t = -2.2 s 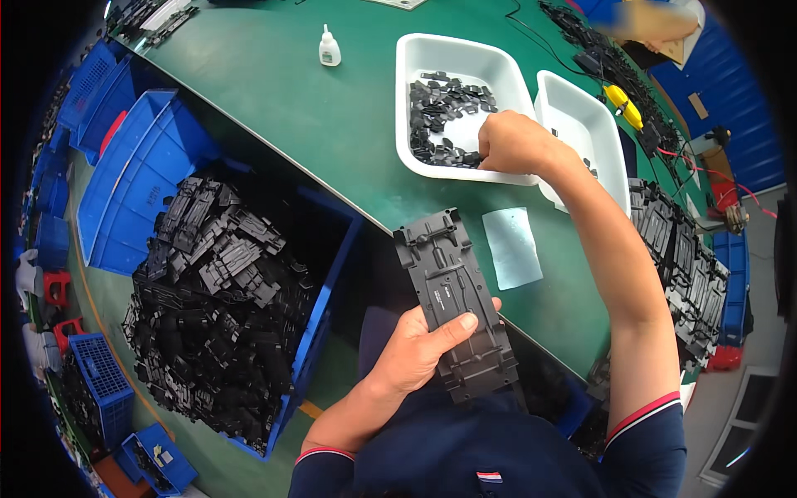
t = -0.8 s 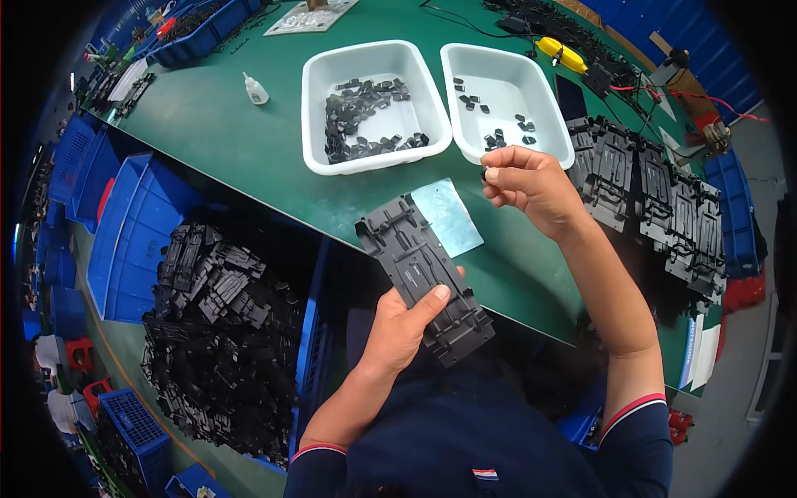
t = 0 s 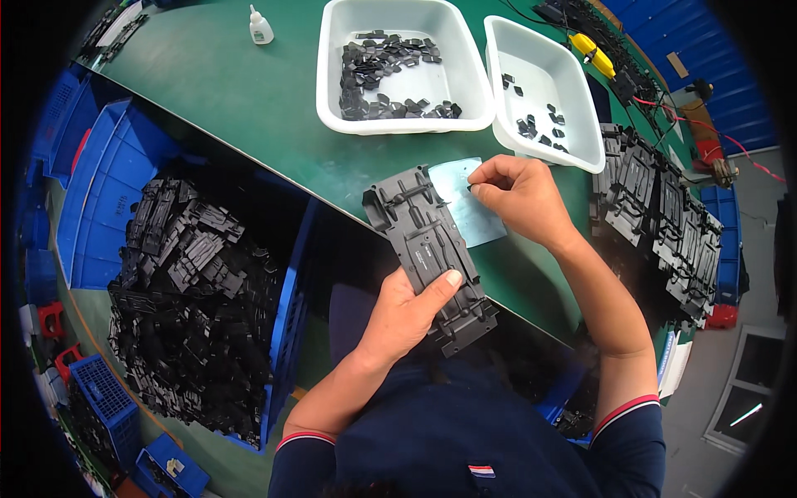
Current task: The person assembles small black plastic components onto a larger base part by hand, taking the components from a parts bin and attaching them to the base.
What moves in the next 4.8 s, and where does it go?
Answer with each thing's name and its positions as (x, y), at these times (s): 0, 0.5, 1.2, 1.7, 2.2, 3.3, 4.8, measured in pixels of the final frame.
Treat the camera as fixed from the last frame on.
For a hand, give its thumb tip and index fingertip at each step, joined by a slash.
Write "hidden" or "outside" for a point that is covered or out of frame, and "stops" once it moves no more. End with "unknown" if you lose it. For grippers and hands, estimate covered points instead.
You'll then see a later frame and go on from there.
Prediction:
black plastic toy car chassis: (430, 259) (432, 258) (486, 260) (487, 260) (489, 261) (485, 269) (634, 357)
small black plastic clip: (471, 187) (477, 181) (506, 293) (499, 301) (497, 305) hidden hidden
left hand: (456, 275)/(459, 249) (458, 276)/(464, 254) (507, 312)/(507, 298) (503, 318)/(507, 298) (499, 316)/(502, 298) (506, 312)/(499, 301) unknown
right hand: (479, 190)/(475, 184) (497, 187)/(489, 180) (517, 317)/(518, 305) (510, 307)/(513, 312) (510, 310)/(508, 316) (528, 322)/(580, 275) (628, 369)/(647, 355)

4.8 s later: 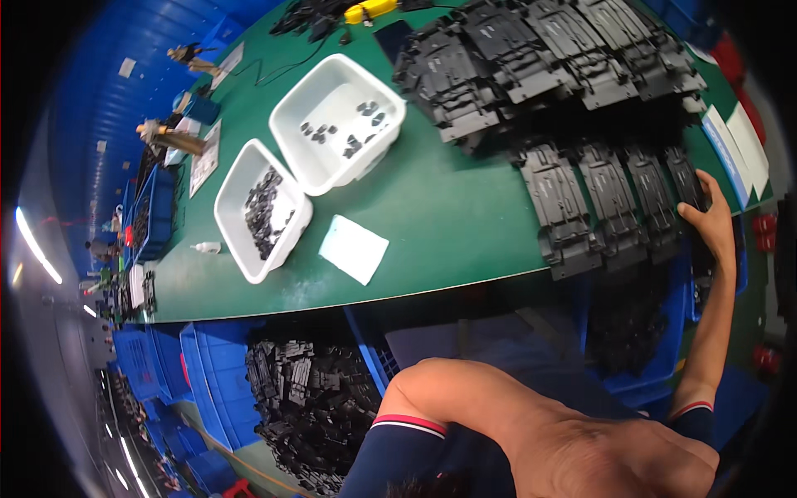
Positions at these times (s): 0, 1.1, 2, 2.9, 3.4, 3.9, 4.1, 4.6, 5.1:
black plastic toy car chassis: hidden hidden hidden (284, 439) (319, 386) (380, 333) (403, 334) (380, 319) (335, 355)
small black plastic clip: hidden hidden hidden (339, 133) (348, 205) (366, 304) (370, 280) hidden hidden
right hand: (688, 207)/(698, 170) (378, 117)/(372, 110) (360, 115)/(354, 113) (338, 132)/(337, 127) (332, 245)/(325, 237) (367, 303)/(365, 295) (373, 282)/(370, 271) (377, 230)/(378, 223) (393, 347)/(376, 354)

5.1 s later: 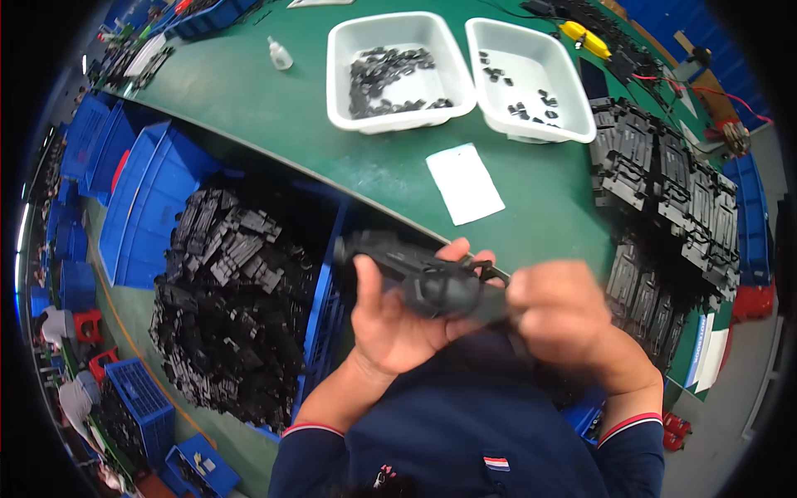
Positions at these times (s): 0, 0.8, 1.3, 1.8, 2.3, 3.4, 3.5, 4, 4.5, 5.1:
black plastic toy car chassis: (430, 279) (386, 243) (421, 236) (423, 233) (425, 229) (409, 233) (411, 233) (411, 238) (408, 242) (388, 225)
small black plastic clip: hidden (496, 179) (476, 170) (473, 175) (469, 163) (521, 260) (520, 262) (515, 261) (511, 258) hidden
left hand: (348, 262)/(462, 243) (410, 249)/(412, 220) (439, 232)/(447, 213) (442, 229)/(451, 212) (445, 223)/(457, 210) (433, 241)/(434, 193) (435, 243)/(435, 193) (446, 251)/(439, 196) (452, 258)/(442, 199) (408, 226)/(403, 192)
right hand: (520, 313)/(523, 313) (502, 176)/(501, 172) (482, 168)/(484, 166) (479, 171)/(480, 169) (481, 165)/(476, 157) (533, 280)/(529, 263) (532, 283)/(526, 266) (529, 285)/(522, 268) (522, 289)/(517, 262) (547, 178)/(535, 160)

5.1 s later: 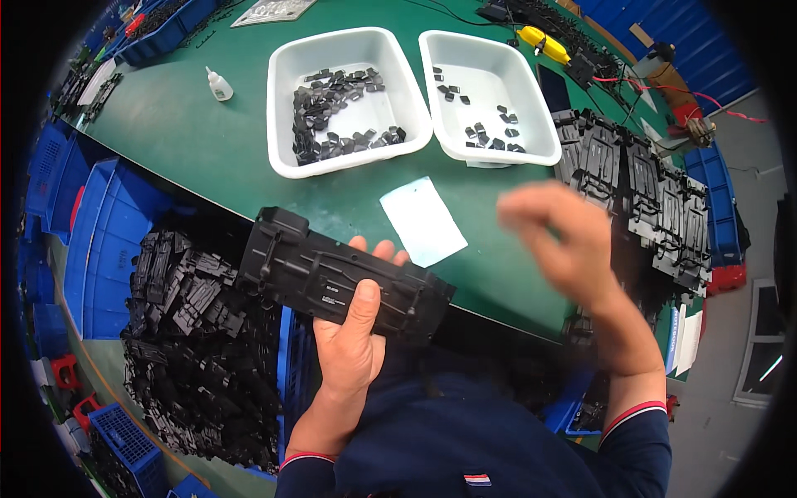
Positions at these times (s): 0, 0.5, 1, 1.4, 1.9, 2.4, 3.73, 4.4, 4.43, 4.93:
black plastic toy car chassis: (347, 281) (320, 277) (359, 282) (382, 275) (387, 272) (386, 272) (379, 275) (368, 274) stops
small black plastic clip: hidden (482, 127) (466, 164) (449, 204) (437, 203) (440, 205) (455, 215) (471, 331) (471, 331) (467, 326)
left hand: (370, 282)/(360, 242) (360, 286)/(346, 238) (388, 284)/(382, 247) (404, 273)/(404, 245) (406, 269)/(410, 245) (407, 271)/(410, 246) (401, 271)/(406, 245) (393, 260)/(386, 226) (394, 260)/(387, 226) (409, 262)/(401, 223)
right hand: (516, 216)/(504, 199) (489, 122)/(492, 118) (503, 191)/(498, 185) (454, 200)/(452, 198) (442, 198)/(441, 198) (449, 206)/(445, 200) (472, 217)/(466, 210) (484, 331)/(477, 342) (483, 332)/(476, 342) (480, 331)/(471, 336)

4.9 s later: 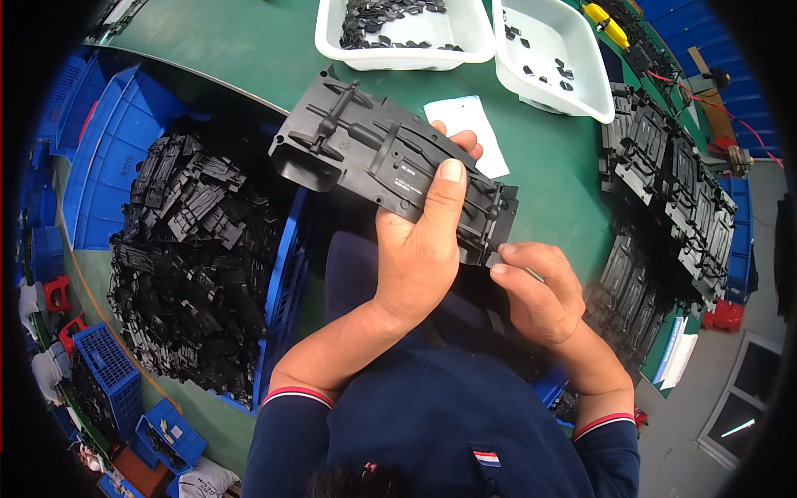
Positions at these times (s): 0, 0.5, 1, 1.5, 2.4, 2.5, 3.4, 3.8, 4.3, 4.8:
black plastic toy car chassis: (403, 168) (409, 166) (407, 168) (366, 177) (366, 190) (373, 192) (413, 191) (413, 189) (414, 187) (423, 188)
small black plastic clip: hidden hidden hidden hidden (423, 23) (449, 27) (489, 119) (476, 121) (465, 110) (518, 152)
left hand: (453, 162)/(446, 128) (464, 167)/(458, 132) (461, 165)/(449, 134) (400, 174)/(397, 149) (397, 198)/(404, 173) (405, 199)/(411, 174) (443, 190)/(442, 168) (445, 188)/(449, 170) (445, 186)/(451, 169) (460, 204)/(463, 174)
right hand: (505, 270)/(501, 268) (506, 273)/(495, 265) (500, 268)/(491, 267) (483, 141)/(492, 124) (428, 20)/(430, 20) (457, 21)/(456, 21) (495, 124)/(487, 119) (487, 121)/(482, 117) (479, 113)/(475, 104) (533, 168)/(527, 154)

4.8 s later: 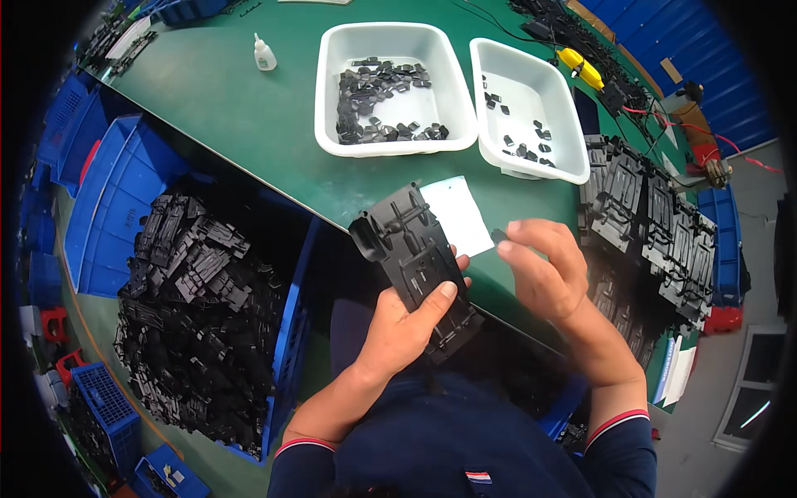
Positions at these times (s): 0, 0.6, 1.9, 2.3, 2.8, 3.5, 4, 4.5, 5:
black plastic toy car chassis: (418, 270) (458, 288) (417, 278) (448, 280) (471, 294) (468, 293) (408, 276) (384, 276) (402, 275)
small black plastic clip: (498, 237) (508, 272) (458, 205) (499, 256) (515, 273) (511, 272) hidden hidden hidden
left hand: (451, 284)/(452, 254) (493, 318)/(499, 297) (445, 282)/(449, 259) (480, 308)/(486, 280) (503, 319)/(505, 309) (493, 326)/(497, 299) (441, 290)/(441, 257) (412, 287)/(416, 255) (434, 286)/(431, 252)
right hand: (512, 246)/(505, 240) (514, 282)/(517, 278) (474, 212)/(469, 201) (512, 273)/(507, 263) (524, 283)/(524, 282) (520, 288)/(520, 276) (468, 155)/(463, 144) (424, 131)/(418, 126) (486, 160)/(472, 149)

